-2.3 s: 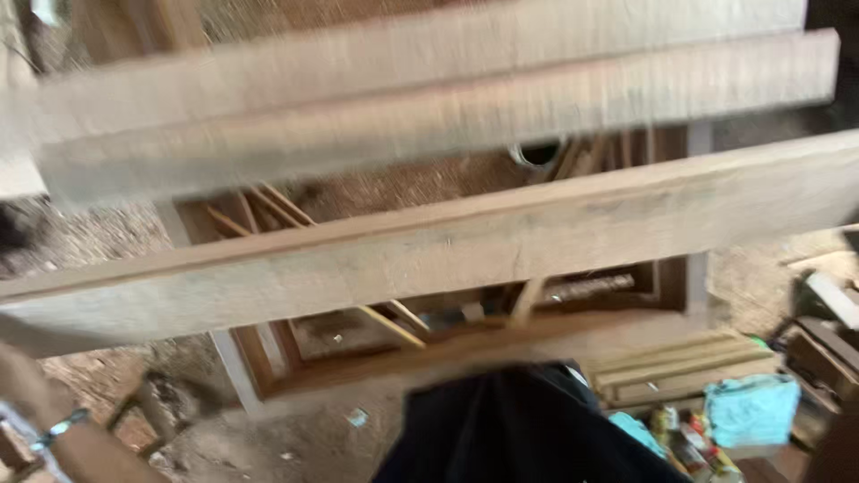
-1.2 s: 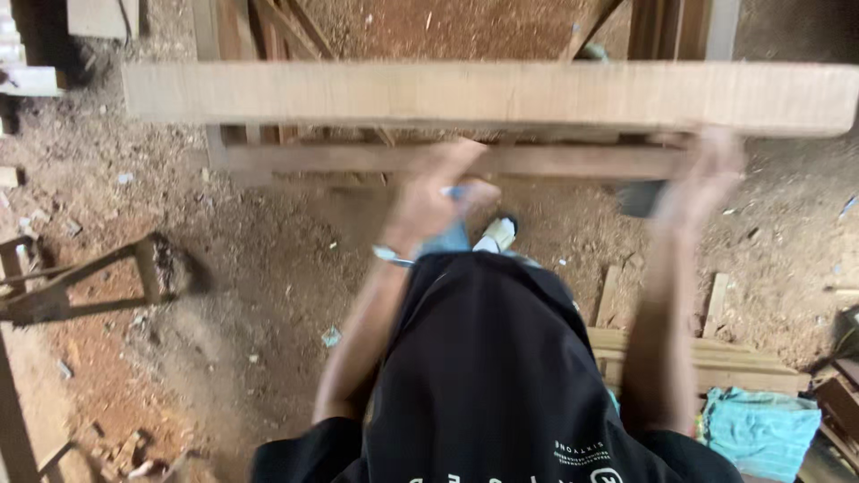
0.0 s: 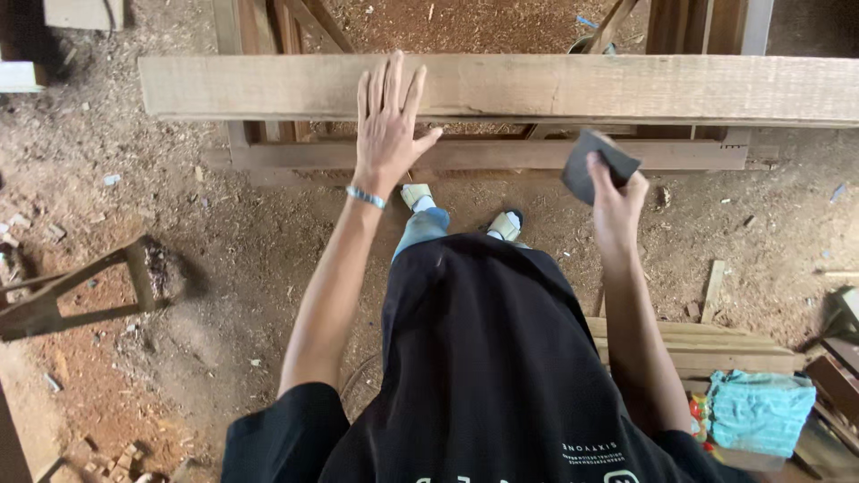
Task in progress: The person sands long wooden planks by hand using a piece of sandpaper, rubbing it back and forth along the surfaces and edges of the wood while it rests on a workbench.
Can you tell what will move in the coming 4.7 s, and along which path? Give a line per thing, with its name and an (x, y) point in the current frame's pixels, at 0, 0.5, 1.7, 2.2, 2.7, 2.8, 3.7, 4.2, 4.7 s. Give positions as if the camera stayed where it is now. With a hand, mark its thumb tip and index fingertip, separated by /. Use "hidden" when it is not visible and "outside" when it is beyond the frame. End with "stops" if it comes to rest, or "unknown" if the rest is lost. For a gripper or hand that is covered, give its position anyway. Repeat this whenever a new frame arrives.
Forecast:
long wooden plank: (517, 89) (466, 98) (494, 52) (524, 87) (526, 93) (519, 90) (443, 85) (421, 83) (419, 80)
dark sandpaper piece: (597, 166) (577, 128) (596, 152) (644, 104) (572, 92) (551, 99) (481, 99) (482, 112) (495, 120)
left hand: (440, 129)/(421, 64) (408, 105)/(416, 55) (426, 76)/(421, 34) (435, 135)/(428, 52) (446, 131)/(430, 54) (446, 130)/(430, 52) (418, 124)/(410, 43) (412, 119)/(398, 40) (411, 122)/(396, 44)
right hand: (594, 156)/(591, 143) (563, 121)/(576, 102) (593, 148)/(605, 127) (631, 100)/(638, 88) (541, 103)/(556, 68) (527, 121)/(533, 83) (467, 110)/(467, 88) (465, 126)/(470, 100) (490, 135)/(485, 103)

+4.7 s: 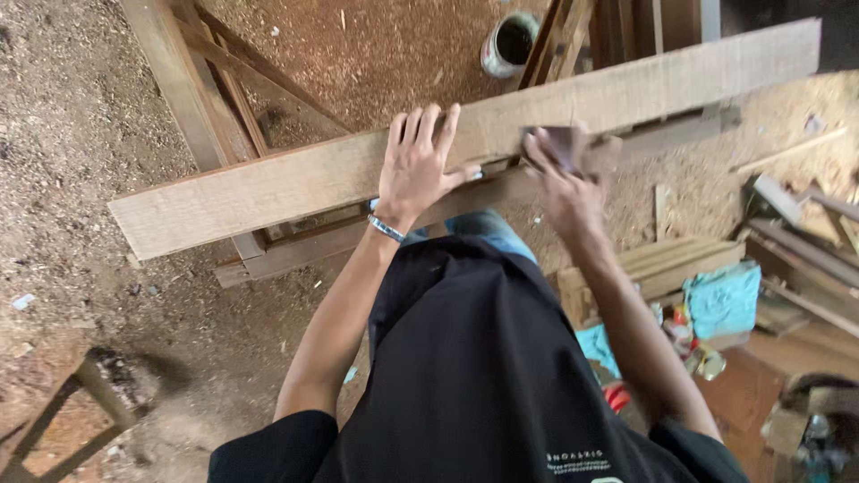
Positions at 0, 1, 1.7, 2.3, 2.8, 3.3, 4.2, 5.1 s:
long wooden plank: (481, 131) (480, 136) (538, 101) (537, 74) (543, 60) (553, 58) (572, 55) (541, 66)
dark sandpaper piece: (552, 148) (551, 140) (493, 106) (516, 74) (555, 65) (541, 76) (551, 88) (529, 67)
left hand: (479, 174)/(456, 103) (483, 164)/(458, 102) (493, 130)/(496, 100) (534, 89)/(541, 50) (562, 88)/(573, 48) (536, 96)/(552, 55) (554, 100)/(560, 62) (541, 80)/(539, 48)
right hand: (548, 162)/(538, 134) (554, 129)/(546, 120) (627, 72)/(613, 72) (587, 17)/(590, 43) (568, 14)/(587, 44) unknown

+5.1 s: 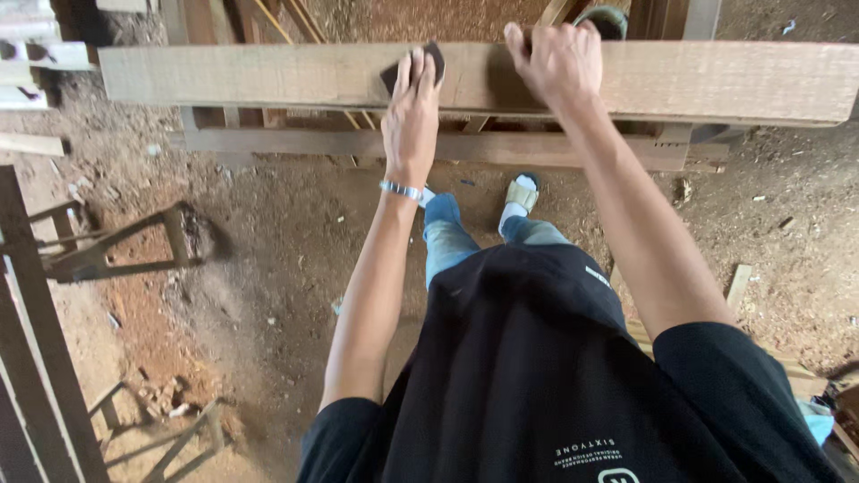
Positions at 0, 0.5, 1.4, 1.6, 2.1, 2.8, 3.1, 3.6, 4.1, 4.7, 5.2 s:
long wooden plank: (481, 78) (486, 72) (484, 74) (486, 71) (476, 61) (467, 67) stops
dark sandpaper piece: (413, 71) (407, 56) (446, 103) (407, 76) (412, 61) (387, 70) (414, 71) (413, 72) (414, 75) (424, 104) (425, 104)
left hand: (434, 89)/(426, 55) (431, 80)/(419, 45) (449, 113)/(463, 76) (426, 91)/(421, 56) (438, 80)/(424, 48) (412, 89)/(401, 51) (445, 90)/(428, 51) (455, 84)/(428, 48) (451, 87)/(433, 57) (460, 116)/(443, 84) (462, 111)/(441, 83)
right hand: (515, 24)/(545, 63) (518, 24)/(551, 64) (519, 16)/(552, 60) (519, 17)/(548, 52) (519, 12)/(546, 35) (516, 12)/(548, 53) stops

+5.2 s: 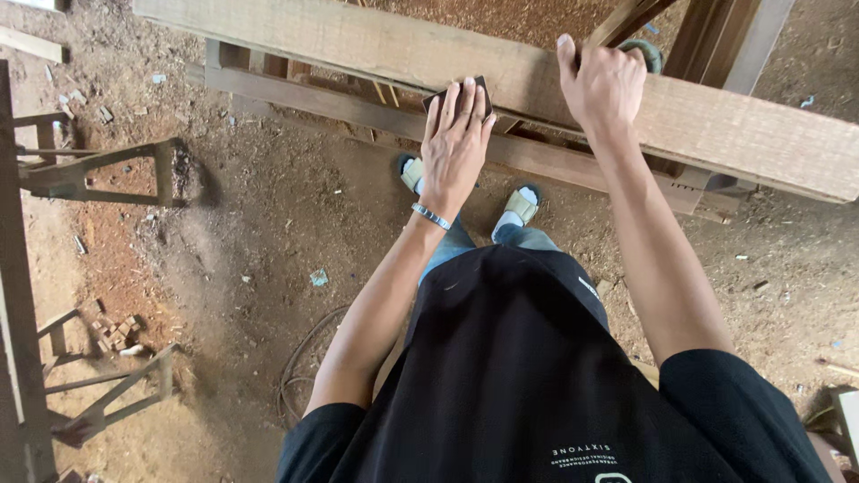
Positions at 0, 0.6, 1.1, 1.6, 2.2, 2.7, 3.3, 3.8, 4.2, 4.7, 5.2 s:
long wooden plank: (499, 76) (512, 87) (463, 108) (463, 108) (463, 108) (463, 108) (463, 108) (463, 108) (463, 108) (463, 108) (502, 134)
dark sandpaper piece: (458, 105) (425, 162) (436, 243) (414, 244) (283, 202) (260, 194) (262, 200) (303, 172) (333, 200) (339, 169) (358, 118)
left hand: (493, 119)/(477, 88) (393, 146)/(410, 132) (411, 218)/(429, 227) (397, 246)/(407, 233) (281, 212)/(288, 203) (260, 203)/(266, 194) (265, 206)/(270, 196) (303, 185)/(309, 174) (323, 205)/(338, 196) (308, 143)/(323, 144) (306, 117)/(287, 36)
right hand: (563, 38)/(583, 81) (566, 49)/(580, 77) (442, 232)/(437, 199) (426, 246)/(425, 216) (314, 210)/(318, 172) (290, 193)/(297, 153) (296, 170)/(301, 122) (314, 175)/(319, 130) (331, 208)/(332, 174) (336, 164)/(337, 142) (333, 115)/(344, 82)

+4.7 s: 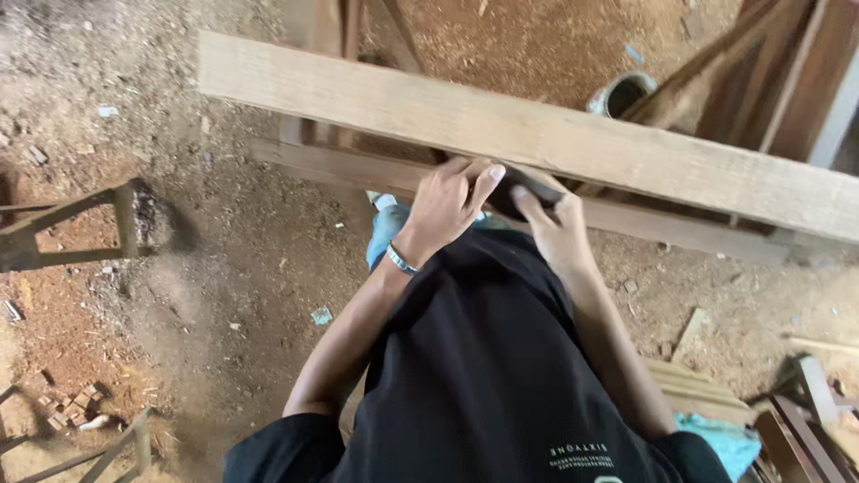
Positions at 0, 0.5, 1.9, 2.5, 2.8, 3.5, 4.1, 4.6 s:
long wooden plank: (570, 142) (591, 146) (562, 135) (562, 130) (553, 121) (551, 128) (546, 111) (541, 122)
dark sandpaper piece: (521, 196) (507, 137) (439, 95) (428, 127) (437, 94) (439, 97) (436, 105) (419, 118)
left hand: (494, 170)/(492, 168) (407, 131)/(406, 42) (376, 87)/(391, 39) (386, 116)/(382, 35) (390, 122)/(381, 34) (388, 125)/(380, 37) (390, 119)/(378, 25) (381, 107)/(380, 32)
right hand: (512, 190)/(507, 166) (466, 133)/(489, 98) (416, 101)/(421, 78) (406, 126)/(411, 106) (410, 103)/(415, 83) (413, 107)/(420, 84) (411, 109)/(418, 87) (394, 121)/(399, 100)

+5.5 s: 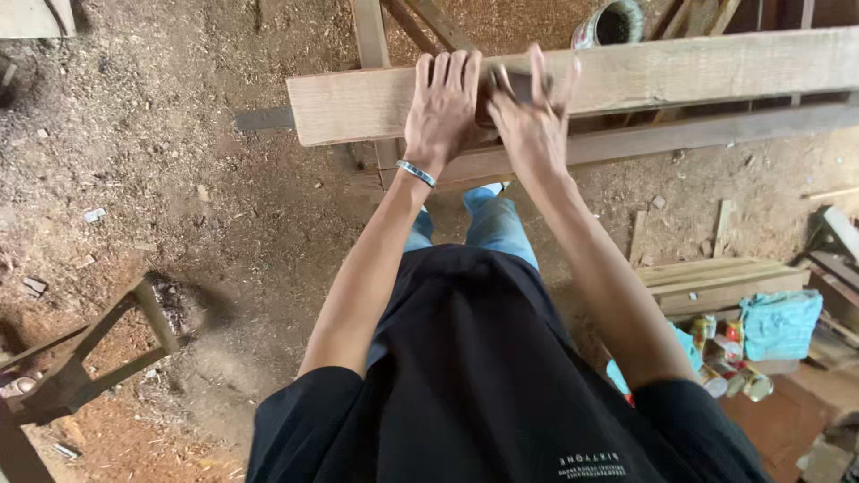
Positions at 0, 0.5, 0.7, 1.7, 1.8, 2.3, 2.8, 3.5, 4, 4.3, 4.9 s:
long wooden plank: (647, 75) (635, 65) (637, 66) (666, 62) (672, 65) (671, 57) (661, 58) (627, 71) (632, 57) (650, 52) (663, 53)
dark sandpaper piece: (521, 89) (528, 70) (540, 100) (635, 65) (639, 59) (601, 77) (570, 136) (404, 120) (443, 110) (446, 107) (494, 103)
left hand: (469, 95)/(462, 50) (465, 91)/(460, 38) (474, 108)/(464, 38) (507, 127)/(481, 39) (506, 128)/(481, 39) (500, 124)/(478, 35) (525, 117)/(508, 55) (416, 130)/(411, 97) (450, 128)/(455, 93) (469, 114)/(454, 81) (488, 124)/(492, 81)
right hand: (491, 107)/(486, 85) (498, 92)/(493, 62) (516, 114)/(512, 86) (607, 86)/(609, 60) (595, 86)/(600, 60) (578, 84)/(593, 67) (619, 115)/(586, 114) (518, 49)/(517, 38) (511, 49)/(510, 31) (517, 50)/(517, 31) (523, 52)/(521, 33)

